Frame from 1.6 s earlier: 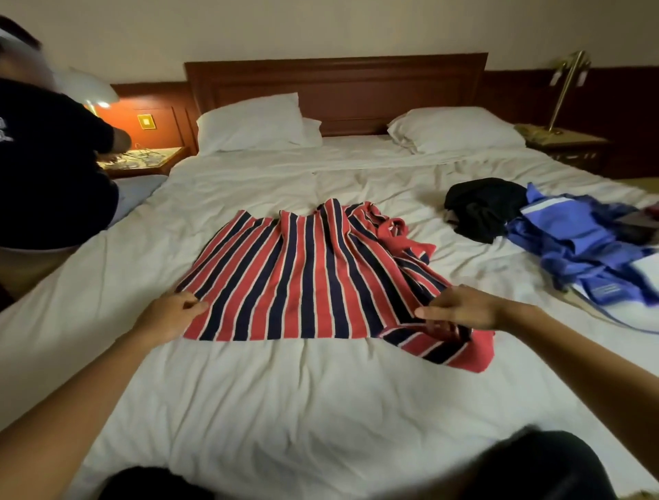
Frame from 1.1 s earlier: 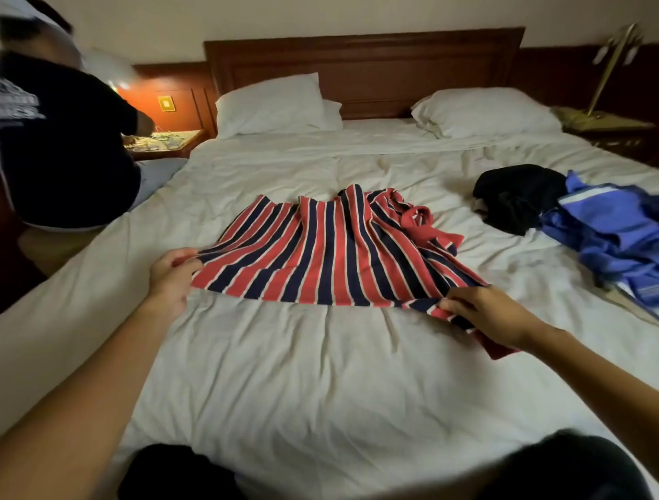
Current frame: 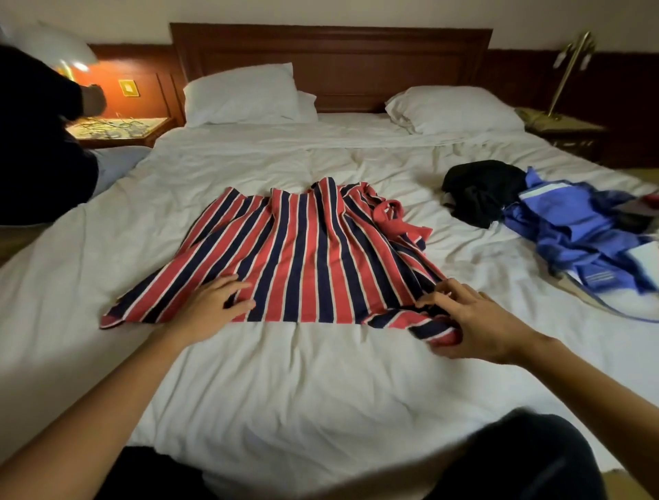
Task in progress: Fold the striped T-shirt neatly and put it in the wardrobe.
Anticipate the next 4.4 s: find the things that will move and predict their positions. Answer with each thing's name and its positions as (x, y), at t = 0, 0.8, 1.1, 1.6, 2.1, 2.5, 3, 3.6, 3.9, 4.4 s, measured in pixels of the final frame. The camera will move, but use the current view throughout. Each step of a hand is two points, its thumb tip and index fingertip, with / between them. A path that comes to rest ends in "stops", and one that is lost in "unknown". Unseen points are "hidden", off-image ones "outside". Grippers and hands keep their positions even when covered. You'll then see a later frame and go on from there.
red and navy striped T-shirt: (304, 260) (314, 261) (310, 261) (310, 261) (312, 262) (321, 263) (327, 277) (325, 273) (318, 262) (323, 261)
left hand: (252, 302)/(251, 285) (257, 312)/(269, 291) (260, 313)/(269, 287) (264, 310)/(269, 286) (276, 307)/(271, 283) (293, 272)/(276, 254) (321, 246)/(311, 229) (316, 234)/(307, 216) (310, 215)/(300, 203) (309, 213)/(299, 198)
right hand: (431, 350)/(417, 302) (408, 356)/(392, 317) (415, 347)/(416, 349) (421, 294)/(423, 286) (456, 295)/(459, 285) (454, 270)/(472, 263) (442, 219)/(438, 210) (419, 217)/(427, 212) (366, 180)/(367, 178) (387, 168)/(398, 170)

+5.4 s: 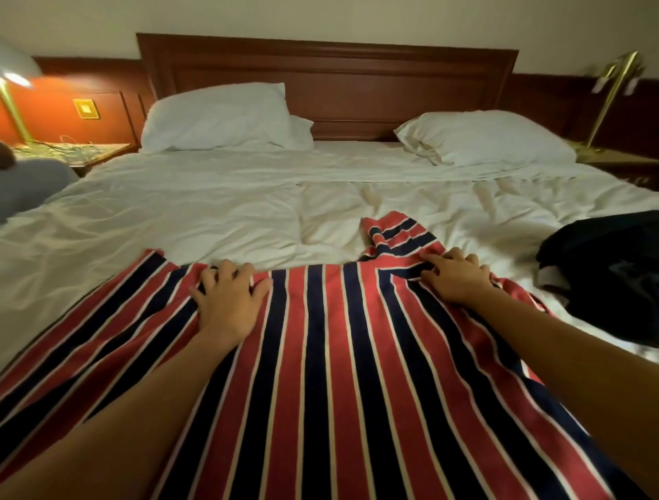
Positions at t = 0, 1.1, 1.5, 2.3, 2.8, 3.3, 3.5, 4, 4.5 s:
red and navy striped T-shirt: (324, 376) (298, 367) (291, 372) (253, 470) outside outside outside outside outside
left hand: (268, 278)/(252, 274) (111, 256)/(91, 251) (110, 327)/(120, 301) outside outside outside outside outside unknown
right hand: (424, 270)/(425, 252) (342, 230)/(341, 224) (279, 328)/(286, 298) outside/(171, 407) outside outside outside unknown

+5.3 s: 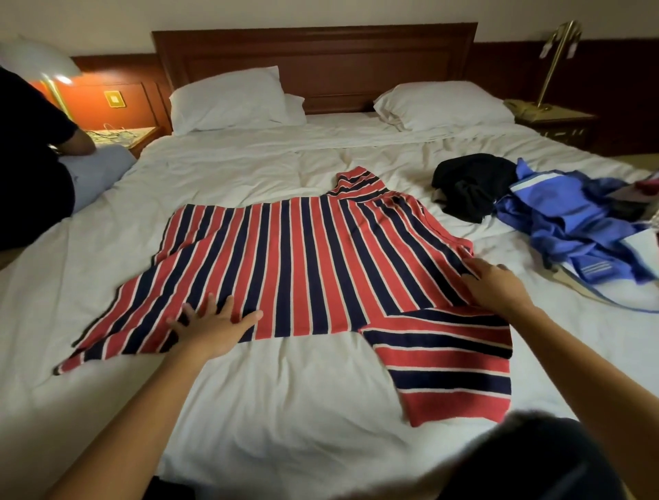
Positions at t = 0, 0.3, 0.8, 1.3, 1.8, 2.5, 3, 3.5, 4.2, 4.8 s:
red and navy striped T-shirt: (309, 270) (307, 270) (306, 272) (299, 250) (310, 245) (305, 249) (304, 245) (301, 242) (301, 242) (293, 254)
left hand: (257, 309)/(229, 292) (257, 316)/(241, 289) (194, 346)/(211, 319) (147, 263)/(152, 262) (170, 266)/(159, 269) (215, 255)/(212, 255) (210, 247)/(199, 262) (178, 253)/(162, 270) (170, 236)/(165, 254) (172, 216)/(155, 223)
right hand: (465, 277)/(467, 260) (476, 284)/(467, 276) (381, 346)/(374, 313) (423, 230)/(414, 230) (398, 243)/(417, 231) (382, 228)/(388, 226) (361, 227)/(365, 211) (367, 245)/(363, 234) (363, 263)/(353, 248) (271, 239)/(271, 222)

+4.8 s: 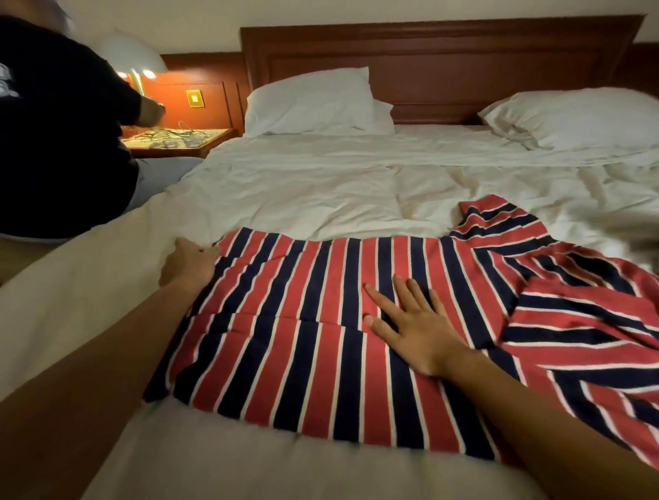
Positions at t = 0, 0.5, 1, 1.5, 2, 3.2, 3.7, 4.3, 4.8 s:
red and navy striped T-shirt: (391, 330) (387, 339) (423, 333) (447, 334) (478, 408) (461, 468) (433, 430) (424, 408) (421, 412)
left hand: (218, 246)/(194, 252) (253, 218)/(235, 210) (314, 312)/(319, 280) (203, 384)/(256, 336) (122, 480)/(203, 429) (249, 448)/(245, 378) (250, 446)/(242, 376) (251, 451)/(243, 376) (283, 429)/(279, 372)
right hand: (369, 316)/(367, 280) (364, 307)/(365, 276) (454, 316)/(440, 296) outside outside outside outside outside outside

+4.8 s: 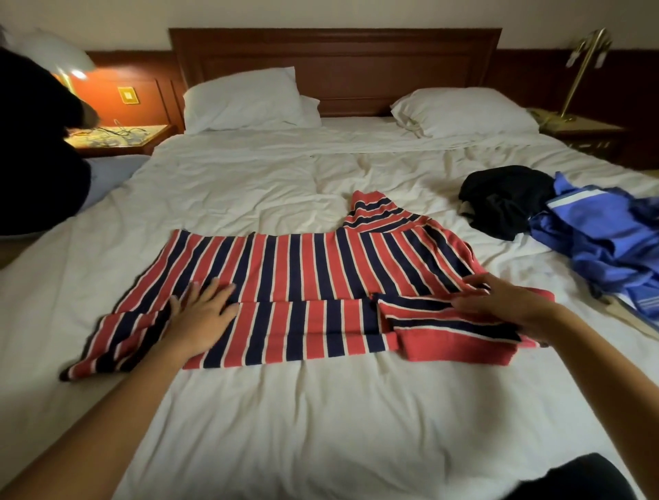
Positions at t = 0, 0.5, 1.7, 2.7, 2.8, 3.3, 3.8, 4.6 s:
red and navy striped T-shirt: (314, 292) (316, 292) (318, 295) (314, 296) (314, 296) (314, 296) (313, 292) (325, 311)
left hand: (237, 300)/(232, 279) (312, 322)/(307, 292) (310, 321)/(307, 293) (310, 322)/(308, 294) (304, 316)/(303, 290) (289, 253)/(281, 232) (268, 250)/(253, 250) (198, 294)/(195, 291)
right hand: (450, 305)/(457, 283) (454, 306)/(447, 276) (407, 328)/(401, 294) (430, 326)/(418, 299) (425, 323)/(414, 296) (340, 238)/(339, 218) (370, 224)/(381, 217) (437, 300)/(421, 294)

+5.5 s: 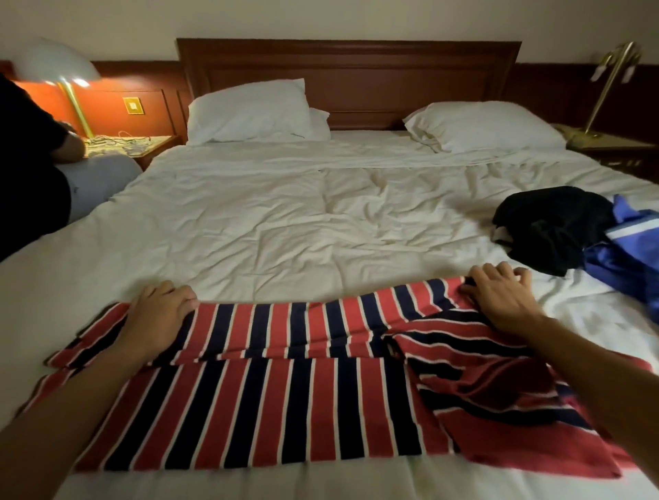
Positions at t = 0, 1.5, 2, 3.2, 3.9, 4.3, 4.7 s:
red and navy striped T-shirt: (329, 373) (332, 384) (336, 376) (326, 376) (327, 373) (320, 373) (299, 374)
left hand: (189, 304)/(189, 309) (236, 357)/(234, 318) (221, 349)/(224, 318) (221, 350)/(225, 318) (194, 330)/(189, 305) (120, 309)/(109, 309) (97, 333)/(59, 351)
right hand: (462, 286)/(475, 286) (490, 422)/(497, 421) (487, 323)/(472, 331) (426, 287)/(431, 312) (405, 316)/(411, 295) (309, 350)/(315, 341) (276, 366)/(270, 335)

